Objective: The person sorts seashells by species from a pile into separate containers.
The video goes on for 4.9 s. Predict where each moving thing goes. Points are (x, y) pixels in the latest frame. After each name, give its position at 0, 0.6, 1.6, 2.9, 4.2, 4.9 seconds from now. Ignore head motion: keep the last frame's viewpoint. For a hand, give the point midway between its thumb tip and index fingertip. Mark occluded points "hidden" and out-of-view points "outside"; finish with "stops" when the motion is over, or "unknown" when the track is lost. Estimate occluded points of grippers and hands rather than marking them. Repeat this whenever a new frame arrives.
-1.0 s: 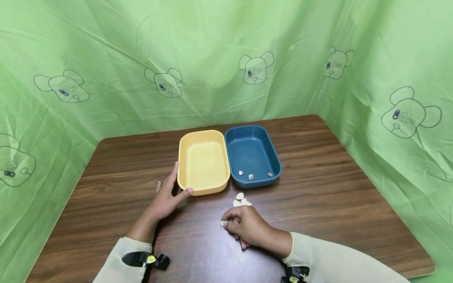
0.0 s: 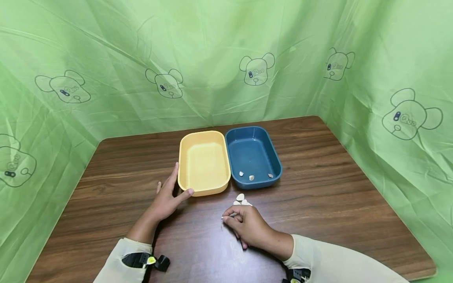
small pale seashell: (223, 218) (228, 206) (254, 172) hidden hidden hidden
right hand: (221, 224) (227, 209) (252, 174) (249, 181) (235, 207) (234, 209)

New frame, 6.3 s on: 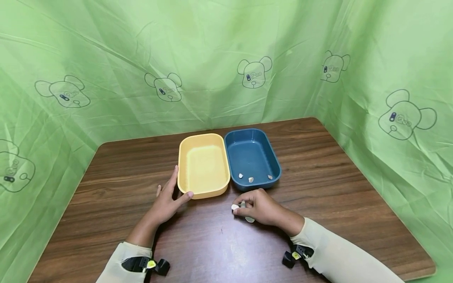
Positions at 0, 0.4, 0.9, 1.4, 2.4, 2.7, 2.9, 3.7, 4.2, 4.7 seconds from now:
flat white seashell: (235, 208) (233, 211) (230, 209) (229, 204) (217, 176) (215, 167) (211, 166) (211, 189) stops
right hand: (232, 213) (231, 217) (228, 215) (227, 208) (213, 179) (210, 170) (207, 168) (208, 165) (212, 177) (226, 189)

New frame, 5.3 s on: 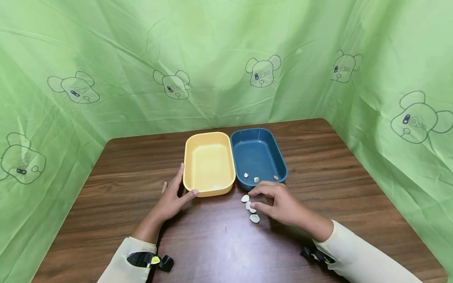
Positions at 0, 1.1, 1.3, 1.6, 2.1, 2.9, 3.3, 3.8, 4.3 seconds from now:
right hand: (249, 204) (255, 210) stops

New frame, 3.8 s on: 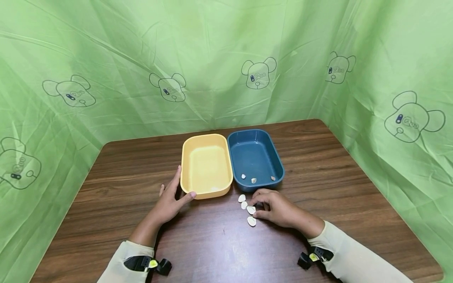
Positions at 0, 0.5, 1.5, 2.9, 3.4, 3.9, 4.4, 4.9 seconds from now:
flat white seashell: (251, 210) (252, 210) (247, 204) (221, 170) (216, 165) (219, 184) stops
right hand: (251, 214) (251, 213) (246, 208) (218, 173) (213, 168) (217, 168) (226, 174) (235, 183)

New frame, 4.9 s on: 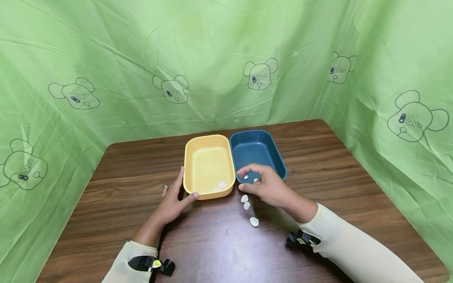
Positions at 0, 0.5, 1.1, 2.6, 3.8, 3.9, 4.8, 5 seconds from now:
right hand: (238, 183) (247, 194) (254, 208) (254, 220) (254, 226) stops

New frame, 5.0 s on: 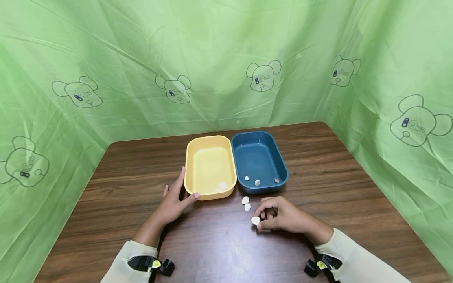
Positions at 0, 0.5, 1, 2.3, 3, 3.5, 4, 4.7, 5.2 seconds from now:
flat white seashell: (256, 221) (256, 216) (250, 204) (227, 173) (225, 188) stops
right hand: (256, 227) (255, 222) (251, 210) (225, 176) (225, 172) (229, 175) (235, 185) (244, 201) (246, 208)

